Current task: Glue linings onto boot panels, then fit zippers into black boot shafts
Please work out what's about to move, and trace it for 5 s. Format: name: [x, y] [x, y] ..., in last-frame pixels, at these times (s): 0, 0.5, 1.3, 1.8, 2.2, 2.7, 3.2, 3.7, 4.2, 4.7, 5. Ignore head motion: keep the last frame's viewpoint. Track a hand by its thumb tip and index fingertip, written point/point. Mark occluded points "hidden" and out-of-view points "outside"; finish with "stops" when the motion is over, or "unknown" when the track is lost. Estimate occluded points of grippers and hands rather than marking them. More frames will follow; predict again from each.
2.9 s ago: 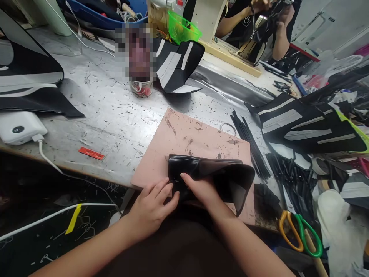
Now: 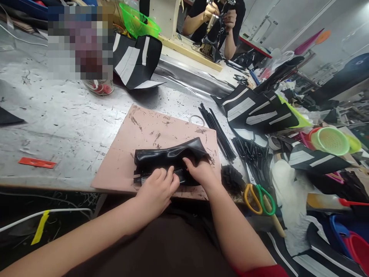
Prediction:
thin white marking pen: hidden hidden hidden hidden hidden hidden [238, 145] [257, 182] [185, 168] [179, 172] [179, 172]
left hand: [171, 197]/[176, 176] [184, 185]/[186, 172] [186, 197]/[185, 177] [187, 198]/[189, 173] [187, 198]/[189, 174] [189, 192]/[189, 173] [162, 185]/[169, 178] [159, 194]/[170, 185] [157, 191]/[168, 183] stops
right hand: [184, 158]/[185, 160] [189, 162]/[189, 156] [194, 159]/[192, 158] [196, 158]/[194, 148] [198, 160]/[195, 149] [216, 155]/[219, 150] [228, 147]/[230, 154] [239, 168]/[234, 165] [175, 166]/[176, 173] [171, 170]/[172, 175] [171, 170]/[172, 176]

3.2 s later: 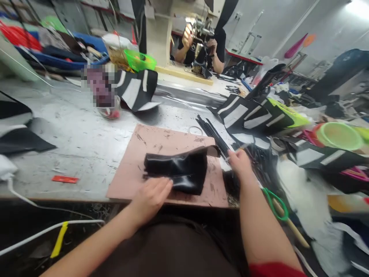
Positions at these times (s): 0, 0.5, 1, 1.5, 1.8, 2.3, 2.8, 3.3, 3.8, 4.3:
thin white marking pen: [238, 150] [252, 182] [188, 175] [183, 179] [183, 179] [182, 180] [183, 179] [189, 176] [187, 177] [186, 177]
left hand: [167, 191]/[174, 185] [166, 200]/[175, 192] stops
right hand: [229, 153]/[232, 159] [235, 171]/[230, 168] [178, 174]/[180, 180] [176, 178]/[176, 183] [175, 178]/[176, 184] [176, 179]/[178, 185] [176, 178]/[177, 184] [180, 174]/[181, 181] stops

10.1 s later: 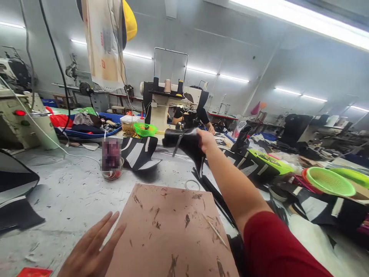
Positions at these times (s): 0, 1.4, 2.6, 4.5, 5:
glossy black boot shaft: [186, 143] [194, 141] stops
bundle of black zippers: [285, 245] [285, 245] [298, 198] [319, 211] [312, 212]
small bunch of black zippers: hidden hidden hidden [284, 209] outside
right hand: [193, 130]/[193, 132] [268, 213]/[267, 211] [282, 222]/[279, 223] [316, 217]/[314, 216] outside

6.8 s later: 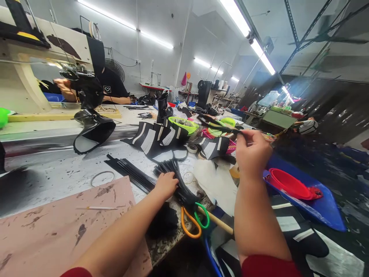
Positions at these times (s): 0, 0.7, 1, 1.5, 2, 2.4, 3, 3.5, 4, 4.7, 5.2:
black zipper: hidden hidden hidden hidden [190, 195] [242, 219] outside outside outside hidden hidden
bundle of black zippers: [178, 182] [177, 182] [177, 184] [177, 185] [180, 185] [180, 186] [176, 195] stops
left hand: [177, 187]/[178, 186] [163, 174]/[167, 173] [166, 179]/[172, 179] [167, 180]/[175, 174] [168, 180]/[176, 175] [170, 179]/[175, 161] outside outside outside unknown
right hand: [238, 136]/[236, 134] [178, 179]/[178, 175] [176, 177]/[178, 178] [175, 180]/[178, 180] [194, 195]/[197, 193] [244, 224]/[240, 215] outside outside outside unknown

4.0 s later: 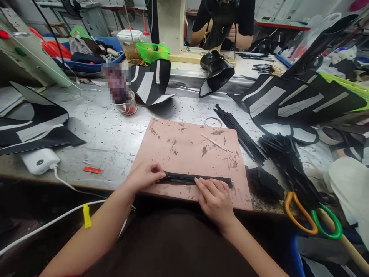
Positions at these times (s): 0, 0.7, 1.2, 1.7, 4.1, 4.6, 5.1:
black boot panel with white lining strips: [33, 123] [33, 123] [33, 123] [1, 108] hidden [187, 217] [190, 219]
left hand: [165, 174]/[161, 176] [93, 175]/[101, 178] outside outside [93, 168]/[86, 146] [149, 255]/[149, 255] [179, 250]/[173, 236]

